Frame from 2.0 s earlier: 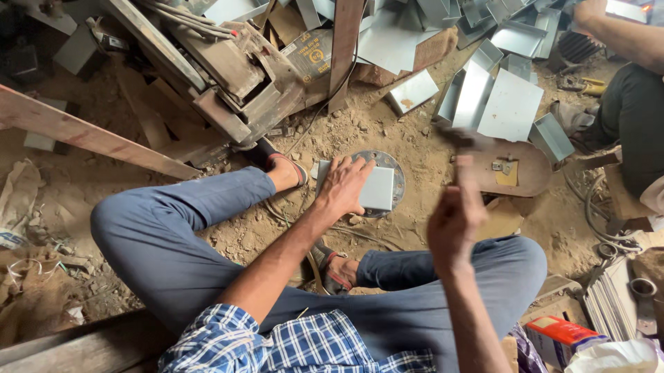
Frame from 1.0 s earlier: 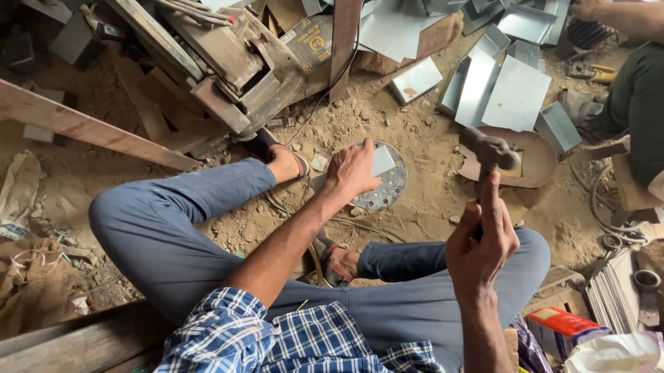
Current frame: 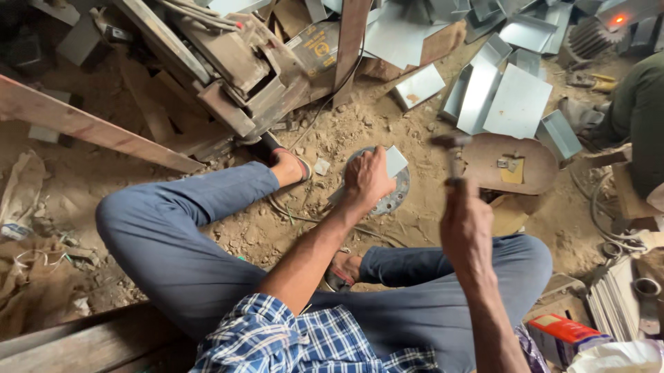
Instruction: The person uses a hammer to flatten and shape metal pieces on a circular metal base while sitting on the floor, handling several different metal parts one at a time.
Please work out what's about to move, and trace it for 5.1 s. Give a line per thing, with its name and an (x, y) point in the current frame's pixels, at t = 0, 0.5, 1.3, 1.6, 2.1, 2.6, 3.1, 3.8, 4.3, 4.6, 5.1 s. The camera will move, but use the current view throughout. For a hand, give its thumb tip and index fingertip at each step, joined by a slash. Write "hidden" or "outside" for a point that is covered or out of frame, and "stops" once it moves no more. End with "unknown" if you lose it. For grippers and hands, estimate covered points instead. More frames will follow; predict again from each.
ball-peen hammer: (454, 169) (430, 179) (585, 222) (432, 181) (429, 182) (451, 184) (396, 186) (492, 179) (434, 169) (405, 166) (415, 168)
open rectangular sheet-metal box: (378, 170) (376, 172) (378, 172) (378, 173) (380, 170) (393, 176) (392, 175) (376, 169) stops
left hand: (380, 178)/(373, 156) (381, 178)/(375, 159) (378, 179)/(373, 163) (381, 181)/(375, 163) (380, 181)/(374, 164) (393, 197)/(390, 185) (390, 199)/(390, 183) (382, 184)/(367, 145) (377, 185)/(366, 154) (380, 184)/(368, 172) (386, 185)/(368, 163)
right hand: (451, 190)/(452, 189) (434, 200)/(440, 205) (522, 211)/(513, 210) (432, 202)/(434, 207) (427, 199)/(431, 210) (453, 205)/(450, 209) (416, 205)/(417, 203) (477, 200)/(475, 213) (434, 190)/(440, 185) (402, 179)/(409, 186) (417, 185)/(418, 194)

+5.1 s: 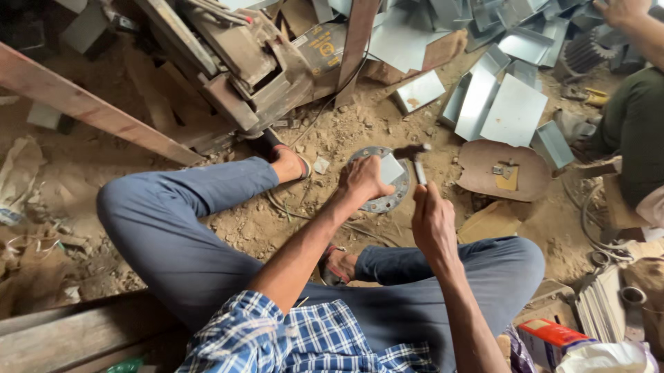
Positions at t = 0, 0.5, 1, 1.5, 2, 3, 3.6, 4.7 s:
ball-peen hammer: (419, 172) (454, 168) (409, 171) (447, 195) (410, 189) (413, 194) (409, 194) (436, 189)
open rectangular sheet-metal box: (381, 173) (365, 183) (369, 186) (382, 168) (353, 224) (360, 227) (349, 199) (379, 152)
left hand: (388, 188)/(372, 166) (358, 207)/(335, 173) (368, 207)/(344, 178) (391, 185)/(376, 154) (354, 192)/(366, 208) (374, 232)/(352, 194) (360, 202)/(343, 175) (390, 188)/(363, 133)
right hand: (420, 189)/(420, 197) (453, 187)/(450, 194) (411, 193)/(416, 200) (435, 202)/(425, 210) (388, 205)/(396, 211) (386, 208)/(402, 214) (411, 208)/(406, 216) (434, 216)/(441, 225)

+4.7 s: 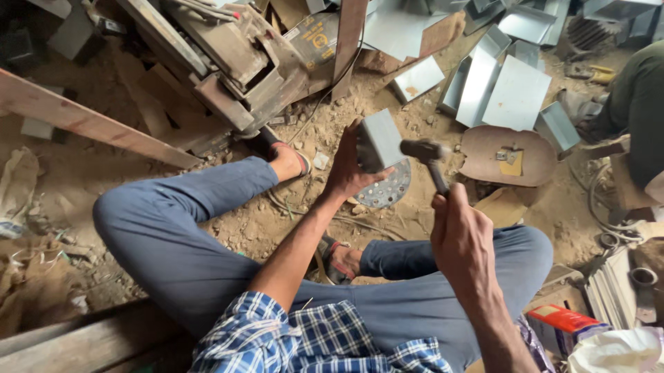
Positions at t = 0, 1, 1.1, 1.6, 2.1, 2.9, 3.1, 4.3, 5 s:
ball-peen hammer: (437, 176) (490, 176) (468, 175) (426, 139) (384, 124) (372, 155) (397, 144) (448, 175) (473, 190)
open rectangular sheet-metal box: (378, 143) (378, 146) (369, 166) (344, 192) (351, 191) (352, 192) (354, 186) (370, 184) (392, 154)
left hand: (391, 178)/(359, 124) (390, 178)/(361, 120) (383, 184)/(359, 135) (352, 179)/(322, 177) (359, 180)/(328, 176) (358, 180)/(333, 180) (361, 175)/(340, 175) (378, 195)/(393, 180) (392, 172)/(386, 164)
right hand: (436, 203)/(444, 212) (481, 193)/(469, 193) (470, 197)/(486, 177) (435, 186)/(429, 143) (391, 169)/(384, 133) (385, 180)/(379, 148) (399, 175)/(402, 144) (441, 188)/(451, 169) (466, 224)/(476, 188)

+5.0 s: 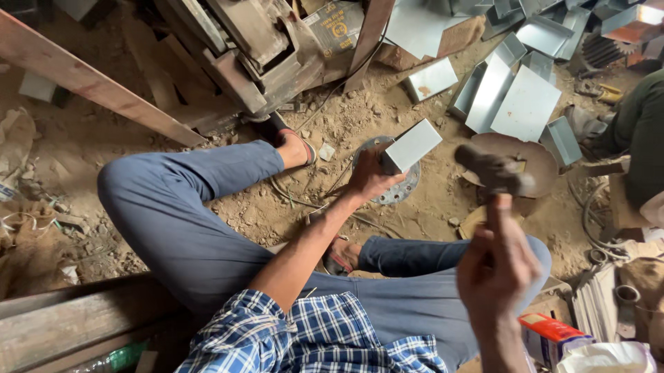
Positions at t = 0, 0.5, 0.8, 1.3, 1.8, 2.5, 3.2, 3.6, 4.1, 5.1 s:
ball-peen hammer: (497, 193) (409, 159) (439, 150) (408, 157) (487, 194) (467, 183) (468, 188) (462, 175) (432, 156) (444, 162)
open rectangular sheet-metal box: (408, 149) (409, 149) (408, 153) (411, 149) (401, 145) (405, 153) (411, 157) (411, 158) stops
left hand: (406, 168)/(401, 159) (405, 171)/(400, 158) (405, 176)/(403, 160) (405, 174)/(404, 154) (408, 172)/(411, 162) (404, 176)/(398, 155) (409, 179)/(407, 163) (404, 172)/(394, 160) (404, 167)/(384, 171) (405, 162)/(395, 166)
right hand: (485, 225)/(501, 191) (429, 190)/(427, 152) (444, 190)/(445, 149) (429, 188)/(431, 149) (463, 192)/(468, 198) (464, 210)/(483, 180) (464, 214)/(480, 185) (458, 201)/(469, 171) (442, 196)/(436, 157) (437, 192)/(436, 155)

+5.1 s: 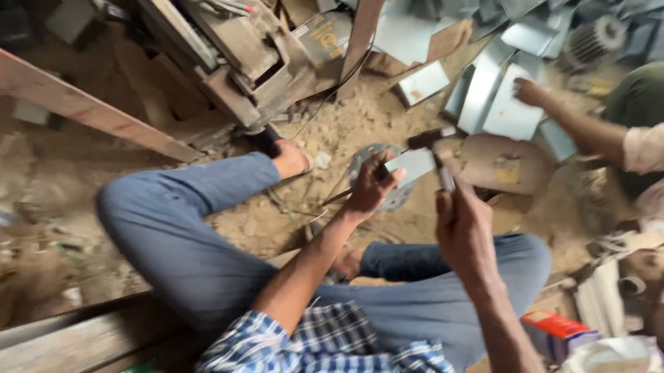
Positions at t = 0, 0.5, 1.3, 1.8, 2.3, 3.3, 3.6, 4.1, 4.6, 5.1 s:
ball-peen hammer: (441, 166) (481, 203) (485, 172) (430, 178) (416, 187) (394, 185) (405, 183) (428, 180) (425, 182) (460, 179)
open rectangular sheet-metal box: (408, 168) (420, 172) (399, 170) (378, 141) (384, 151) (382, 149) (387, 143) (356, 152) (363, 154) (406, 181)
left hand: (403, 167)/(394, 172) (413, 174)/(393, 192) (376, 206)/(381, 172) (371, 177)/(381, 112) (388, 124)/(385, 138) (388, 123)/(390, 144) (375, 180)/(397, 117) (372, 157)/(355, 157) (391, 207)/(392, 143) (401, 182)/(382, 174)
right hand: (436, 196)/(432, 159) (468, 200)/(463, 206) (464, 194)/(471, 180) (436, 193)/(434, 193) (418, 204)/(422, 196) (404, 205)/(406, 201) (404, 201)/(410, 205) (426, 193)/(422, 194) (422, 195)/(425, 191) (453, 195)/(459, 182)

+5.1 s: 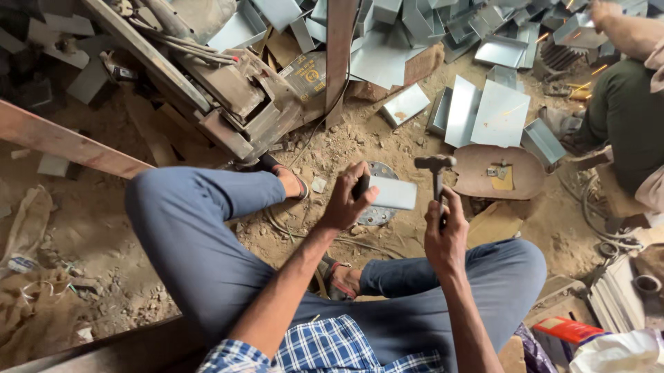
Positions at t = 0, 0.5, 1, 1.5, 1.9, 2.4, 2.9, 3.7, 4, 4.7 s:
ball-peen hammer: (437, 185) (390, 183) (387, 180) (423, 192) (427, 201) (423, 204) (424, 200) (436, 208) (435, 208) (459, 210)
open rectangular sheet-metal box: (387, 193) (389, 200) (392, 201) (393, 212) (397, 201) (396, 196) (394, 193) (400, 198) stops
left hand: (381, 194)/(365, 189) (380, 190)/(369, 198) (382, 198)/(376, 203) (386, 205)/(373, 210) (392, 193)/(389, 191) (386, 185)/(385, 187) (385, 183)/(383, 188) (385, 185)/(383, 191) (385, 185)/(382, 191) (382, 188)/(375, 193)
right hand: (431, 202)/(437, 188) (413, 218)/(396, 178) (405, 215)/(389, 177) (427, 219)/(422, 188) (432, 233)/(435, 200) (425, 236)/(432, 204) (428, 230)/(434, 198) (437, 242)/(444, 207) (438, 243)/(445, 210) (454, 233)/(466, 205)

